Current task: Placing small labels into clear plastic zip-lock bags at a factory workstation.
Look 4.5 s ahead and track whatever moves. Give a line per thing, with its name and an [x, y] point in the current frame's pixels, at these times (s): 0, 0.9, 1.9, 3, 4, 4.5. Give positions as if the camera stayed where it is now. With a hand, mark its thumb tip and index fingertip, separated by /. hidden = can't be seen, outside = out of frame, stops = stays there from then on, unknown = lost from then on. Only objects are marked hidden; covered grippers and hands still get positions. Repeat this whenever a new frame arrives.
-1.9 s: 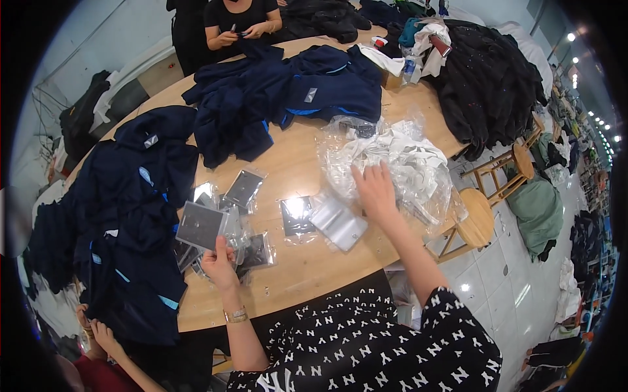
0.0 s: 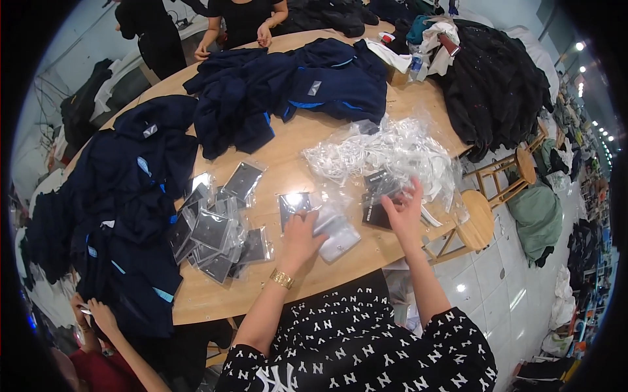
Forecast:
plastic bag of thin white tag strings: [351, 157] [384, 147] [394, 151] [355, 129] [360, 153] [348, 149]
left hand: [327, 237]/[317, 215] [324, 238]/[314, 220] [316, 236]/[309, 216] [372, 169]/[339, 131] [317, 177]/[307, 147] [305, 170]/[281, 157]
right hand: [381, 201]/[405, 183] [433, 175]/[450, 158] [370, 228]/[381, 197] [358, 132]/[359, 120] [390, 140]/[384, 129] [360, 145]/[362, 136]

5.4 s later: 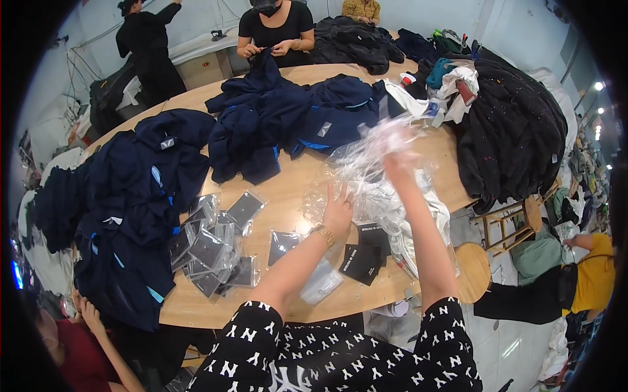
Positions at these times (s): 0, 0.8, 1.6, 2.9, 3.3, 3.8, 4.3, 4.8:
plastic bag of thin white tag strings: [368, 160] [349, 184] stops
clear zip-lock bag: hidden [309, 276] [311, 272] [274, 281] [259, 274] [257, 273] [262, 277] [259, 272]
left hand: [346, 216]/[349, 203] [267, 266]/[265, 258] [296, 283]/[296, 274] [271, 283]/[273, 285] [257, 279]/[258, 283] [264, 282]/[263, 283] [274, 289]/[271, 283] [267, 279]/[261, 282]
right hand: [376, 154]/[381, 139] [355, 248]/[356, 237] [329, 273]/[337, 252] [279, 292]/[277, 266] [268, 290]/[268, 274] [271, 287]/[274, 283] [280, 279]/[283, 278] [276, 287]/[277, 278]

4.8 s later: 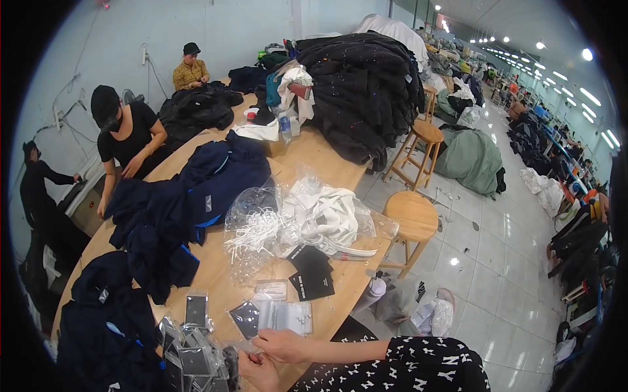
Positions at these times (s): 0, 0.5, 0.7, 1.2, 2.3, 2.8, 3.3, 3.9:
clear zip-lock bag: [242, 351] [242, 334] [245, 341] [227, 349] [229, 346] [222, 347] [221, 348] [226, 345]
black card label: [313, 283] [313, 283] [313, 283] [311, 282] [286, 290] [261, 325] [273, 342] [270, 325]
left hand: [254, 352]/[252, 357] [249, 352]/[235, 345] [237, 354]/[235, 346] [226, 354]/[228, 350] [232, 348]/[235, 342] [227, 349]/[230, 343] [229, 348]/[230, 340] [251, 346]/[254, 343]
right hand: [265, 352]/[259, 345] [262, 340]/[256, 333] [263, 341]/[256, 337] [315, 279]/[321, 256] [314, 282]/[308, 276] [286, 320]/[277, 312] [277, 325]/[269, 287] [276, 309]/[274, 276]

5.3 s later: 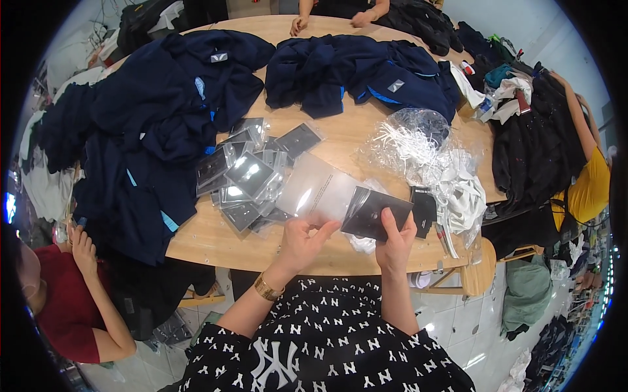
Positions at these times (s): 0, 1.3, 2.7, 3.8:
clear zip-lock bag: [320, 192] [345, 194] [321, 190] [307, 194]
left hand: [335, 223]/[332, 229] [338, 222]/[335, 222] [335, 208]/[343, 203] [329, 211]/[331, 212]

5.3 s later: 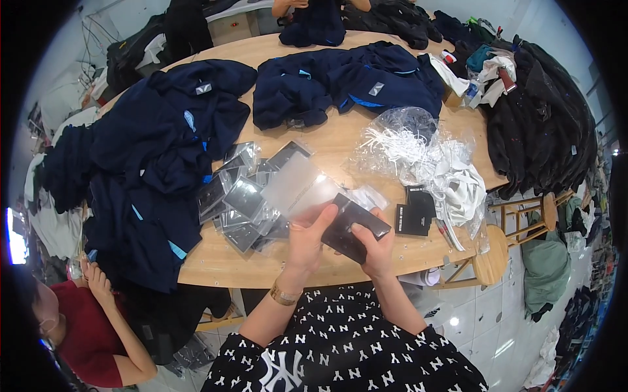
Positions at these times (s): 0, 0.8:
clear zip-lock bag: [302, 189] [329, 195]
black card label: [353, 228] [359, 217]
left hand: [331, 209]/[334, 203] [335, 236]/[346, 223]
right hand: [353, 225]/[359, 225] [391, 212]/[382, 187]

